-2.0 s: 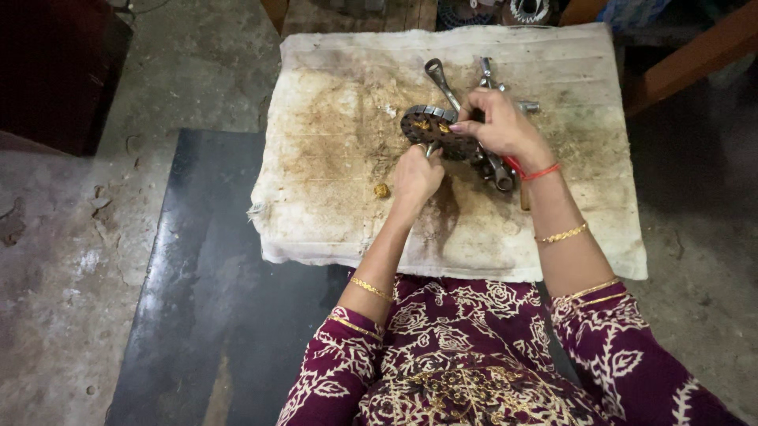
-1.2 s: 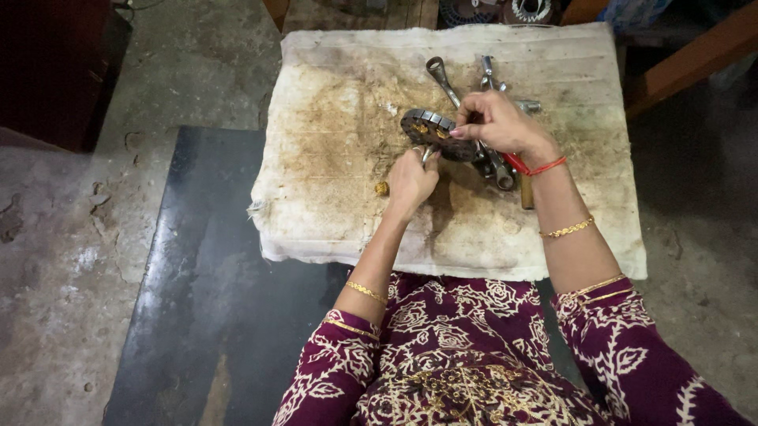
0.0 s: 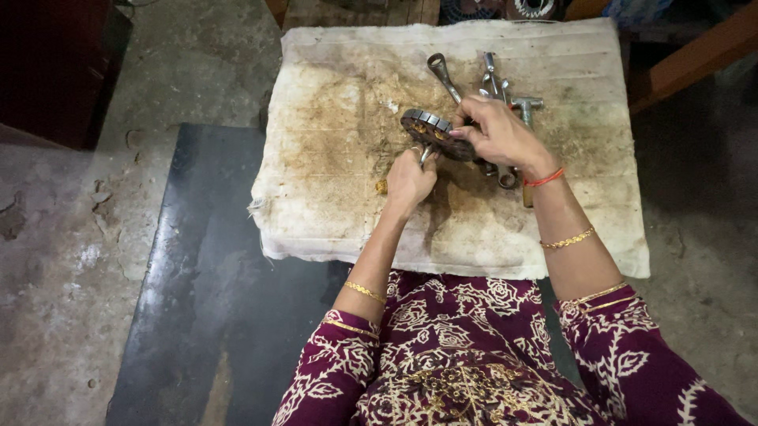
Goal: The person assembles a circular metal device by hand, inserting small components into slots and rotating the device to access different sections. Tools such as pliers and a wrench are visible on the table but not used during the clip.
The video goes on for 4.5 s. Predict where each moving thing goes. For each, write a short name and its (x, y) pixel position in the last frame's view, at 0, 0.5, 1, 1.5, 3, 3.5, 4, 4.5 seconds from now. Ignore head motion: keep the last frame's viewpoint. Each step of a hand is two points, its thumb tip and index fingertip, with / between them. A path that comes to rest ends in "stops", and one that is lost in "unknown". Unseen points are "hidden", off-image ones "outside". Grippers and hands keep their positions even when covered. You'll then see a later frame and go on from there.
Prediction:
round slotted metal stator with shaft: (436, 134) (436, 134) (434, 136) (430, 141) (427, 147) stops
left hand: (434, 156)/(430, 156) (434, 156)/(427, 160) (432, 161)/(426, 162) (432, 157)/(421, 174) (429, 177)/(423, 175) (431, 180)/(422, 177) stops
right hand: (459, 133)/(464, 125) (455, 132)/(465, 124) (455, 134)/(465, 126) (461, 131)/(469, 130) (448, 152)/(457, 147) (458, 130)/(459, 130) (458, 153)/(453, 144) (435, 130)/(440, 134)

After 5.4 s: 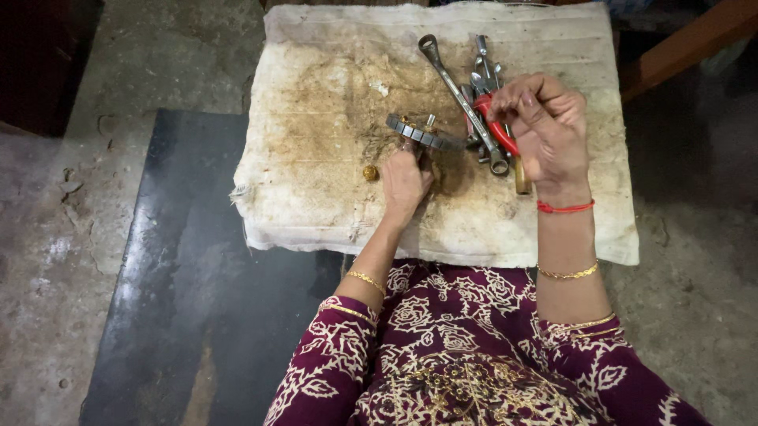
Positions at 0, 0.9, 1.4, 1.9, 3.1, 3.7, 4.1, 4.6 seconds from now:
round slotted metal stator with shaft: (424, 135) (422, 134) (422, 134) (430, 135) (440, 142) stops
left hand: (423, 167)/(413, 165) (418, 154)/(423, 153) (423, 158)/(424, 153) (374, 159)/(369, 157) (448, 128)/(430, 120) (447, 117)/(432, 116) (432, 94)/(419, 110) (435, 129)/(422, 122)
right hand: (523, 97)/(515, 101) (433, 160)/(438, 154) (431, 159)/(429, 162) (472, 122)/(473, 125) (474, 129)/(476, 135) stops

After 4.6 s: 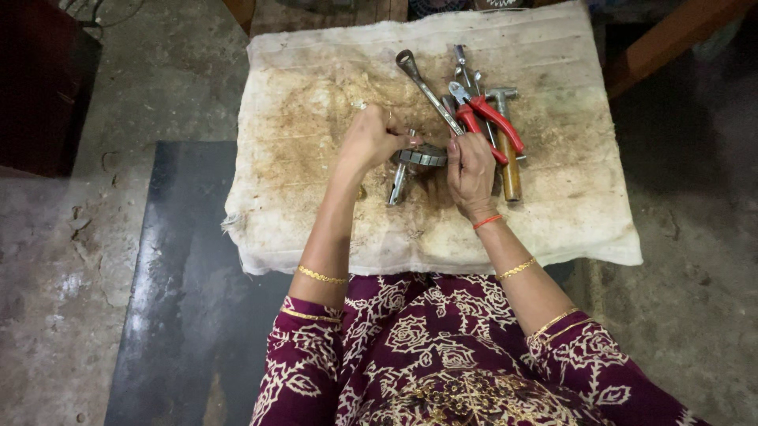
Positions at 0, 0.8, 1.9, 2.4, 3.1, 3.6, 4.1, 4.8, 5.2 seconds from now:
left hand: (416, 143)/(403, 138) (410, 129)/(394, 143) (419, 148)/(419, 140) (418, 137)/(414, 136) (418, 130)/(419, 125) (416, 122)/(411, 126) (422, 149)/(410, 138) (408, 136)/(407, 136) (416, 128)/(412, 126)

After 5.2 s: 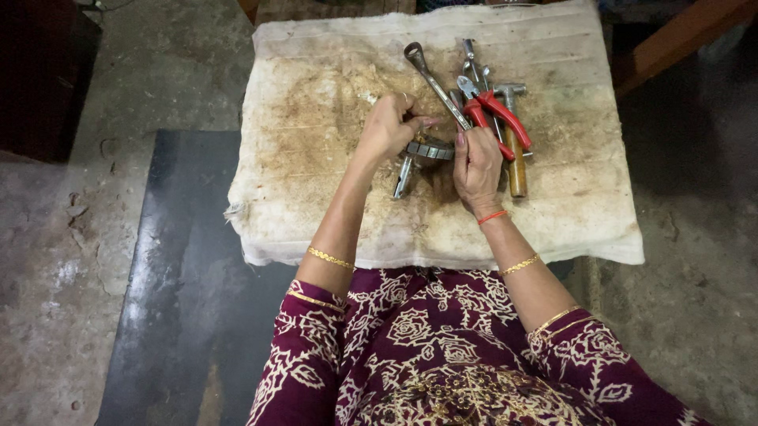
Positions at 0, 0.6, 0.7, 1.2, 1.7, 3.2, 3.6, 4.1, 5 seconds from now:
left hand: (423, 121)/(419, 119) (420, 139)/(407, 138) (423, 136)/(415, 134) (429, 134)/(404, 138) (424, 122)/(400, 132) (424, 123)/(401, 138) (425, 121)/(418, 122) (429, 135)/(407, 107) (421, 155)/(380, 122)
right hand: (460, 133)/(460, 140) (460, 133)/(458, 136) (461, 133)/(459, 135) (459, 133)/(461, 139) (456, 137)/(461, 131) (452, 141)/(453, 130) (437, 131)/(437, 129) (442, 123)/(443, 128) (426, 130)/(437, 134)

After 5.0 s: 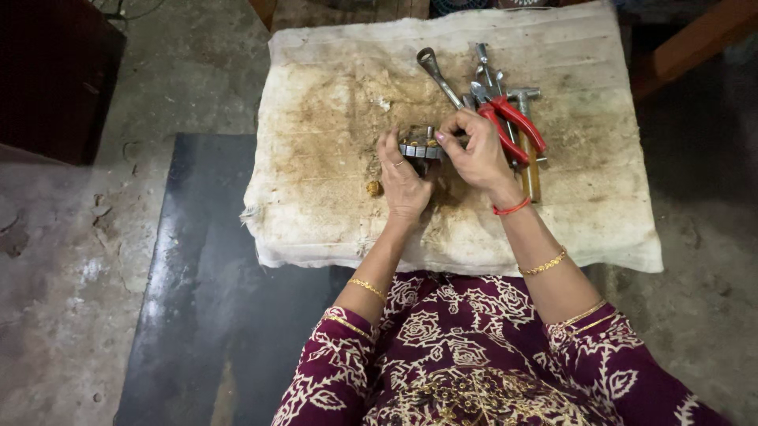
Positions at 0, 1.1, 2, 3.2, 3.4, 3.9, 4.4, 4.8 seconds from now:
right hand: (438, 134)/(450, 138) (471, 115)/(470, 124) (437, 150)/(449, 155) (444, 157)/(452, 163) (455, 160)/(452, 165) (454, 172)/(446, 169) (448, 183)/(439, 181) (436, 186)/(429, 182)

